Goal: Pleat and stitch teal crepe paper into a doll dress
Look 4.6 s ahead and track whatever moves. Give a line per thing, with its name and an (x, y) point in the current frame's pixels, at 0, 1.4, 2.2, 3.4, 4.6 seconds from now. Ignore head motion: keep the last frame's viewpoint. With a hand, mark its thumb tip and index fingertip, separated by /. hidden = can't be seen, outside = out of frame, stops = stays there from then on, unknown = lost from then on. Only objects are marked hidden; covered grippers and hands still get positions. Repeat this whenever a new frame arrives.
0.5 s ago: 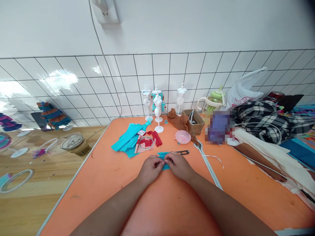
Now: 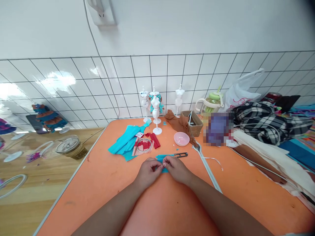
left hand: (162, 166)/(164, 168) (163, 165)/(164, 168) (163, 164)/(165, 166) (159, 166)/(162, 168) (155, 159)/(158, 159)
right hand: (165, 163)/(164, 166) (165, 165)/(163, 167) (166, 163)/(165, 164) (166, 160)/(167, 161) (186, 129)/(182, 127)

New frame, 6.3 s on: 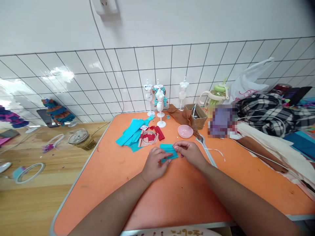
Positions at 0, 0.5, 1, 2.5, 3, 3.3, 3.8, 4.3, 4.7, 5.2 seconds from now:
left hand: (170, 160)/(172, 156) (176, 159)/(176, 158) (174, 158)/(175, 159) (175, 157)/(176, 158) (176, 157)/(176, 159) (175, 158)/(176, 158) (175, 158)/(175, 160) (176, 161)/(175, 160) (173, 159)/(172, 160) (174, 160)/(169, 159)
right hand: (175, 147)/(174, 149) (180, 157)/(177, 155) (179, 159)/(178, 159) (180, 158)/(176, 158) (180, 156)/(177, 158) (181, 157)/(177, 157) (180, 158)/(178, 159) (181, 159)/(180, 160) (182, 159)/(182, 160) (180, 160)/(184, 156)

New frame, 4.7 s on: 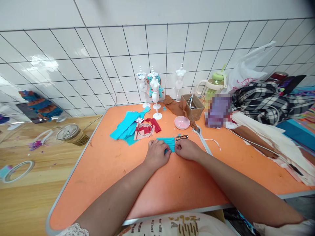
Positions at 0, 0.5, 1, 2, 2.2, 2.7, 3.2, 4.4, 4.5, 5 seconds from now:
pleated teal crepe paper piece: (168, 144) (167, 144) (167, 146) (163, 143) (161, 148) (157, 142) (163, 144) (137, 153) (136, 152) (131, 153)
small white doll mannequin: (156, 96) (156, 96) (156, 96) (156, 96) (156, 96) (156, 96) (156, 96) (153, 98) (152, 98) (160, 127)
black thread snips: (182, 137) (182, 137) (182, 137) hidden hidden (176, 144) hidden (183, 139) stops
left hand: (170, 151)/(168, 152) (170, 152)/(166, 150) (162, 150)/(161, 148) (160, 141)/(160, 143) (162, 144)/(161, 137) (157, 138)/(157, 138) (162, 140)/(160, 135) (135, 141)/(136, 142) (136, 141)/(136, 143) (128, 145)/(131, 145)
right hand: (179, 150)/(178, 152) (176, 151)/(180, 147) (177, 150)/(180, 147) (170, 144)/(168, 141) (168, 142)/(167, 141) (179, 144)/(175, 142) (170, 139)/(169, 140) (153, 111)/(153, 110) (153, 111)/(153, 112) (161, 139)/(161, 141)

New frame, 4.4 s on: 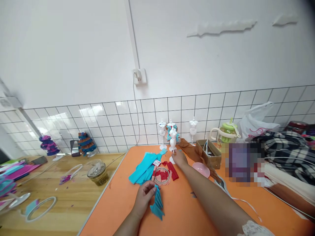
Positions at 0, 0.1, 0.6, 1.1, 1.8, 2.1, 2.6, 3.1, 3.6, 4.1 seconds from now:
pleated teal crepe paper piece: (157, 203) (156, 202) (154, 203) (171, 199) (181, 192) (181, 187) (186, 186) (189, 185) (187, 185) (180, 192)
small white doll mannequin: (173, 142) (172, 142) (182, 174) (180, 181) (181, 183) (179, 182) (183, 184) (183, 183) (181, 184) (182, 190)
left hand: (157, 187)/(156, 189) (157, 187)/(157, 189) (153, 191)/(154, 192) (164, 198)/(165, 198) (162, 165)/(163, 150) (172, 167)/(180, 155) (181, 171)/(185, 161) (177, 169)/(180, 160) (175, 168)/(177, 163) (173, 174)/(179, 169)
right hand: (173, 154)/(172, 152) (172, 154)/(172, 154) (181, 188)/(182, 191) (191, 202)/(185, 196) (185, 180)/(184, 182) (182, 174)/(185, 179) (186, 173)/(188, 179) (193, 175)/(192, 172) (194, 179)/(191, 173) (189, 184)/(188, 179)

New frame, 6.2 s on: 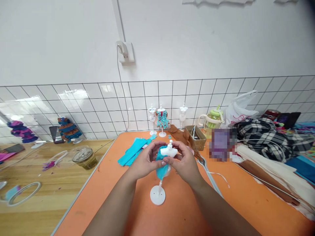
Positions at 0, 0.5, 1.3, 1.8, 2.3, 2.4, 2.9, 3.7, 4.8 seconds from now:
pleated teal crepe paper piece: (162, 165) (157, 154) (154, 149) (165, 163) (169, 158) (168, 156) (167, 156) (169, 155) (171, 159)
small white doll mannequin: (165, 169) (161, 159) (159, 147) (158, 158) (156, 153) (155, 153) (155, 154) stops
left hand: (167, 163)/(166, 148) (160, 152)/(160, 147) (157, 151)/(158, 142) (159, 158)/(168, 152) (160, 156)/(170, 149) (160, 155)/(168, 149) (161, 157)/(168, 149) (163, 159)/(169, 150) (161, 156)/(171, 155)
right hand: (164, 159)/(168, 146) (169, 154)/(168, 147) (178, 156)/(171, 149) (193, 175)/(172, 158) (176, 162)/(177, 155) (174, 159)/(175, 156) (174, 159)/(172, 154) (174, 162)/(177, 156) (179, 159)/(180, 155)

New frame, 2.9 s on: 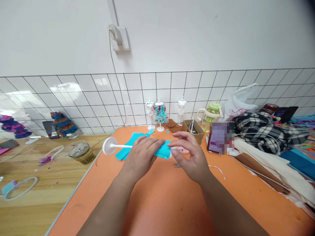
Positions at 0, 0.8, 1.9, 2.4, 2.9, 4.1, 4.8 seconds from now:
pleated teal crepe paper piece: (164, 150) (166, 149) (168, 153) (169, 156) (165, 156) (154, 168) (150, 163)
small white doll mannequin: (152, 149) (150, 152) (150, 150) (149, 150) (151, 152) (147, 170) (144, 175)
left hand: (158, 151)/(165, 143) (160, 153)/(166, 144) (158, 151)/(168, 149) (159, 151)/(168, 150) (156, 154)/(163, 154) (157, 169)/(158, 164) (147, 155)/(147, 156)
right hand: (171, 154)/(169, 148) (171, 156)/(174, 150) (176, 153)/(177, 149) (176, 154)/(174, 150) (179, 148)/(177, 146) (164, 169)/(166, 168) (168, 171)/(161, 171)

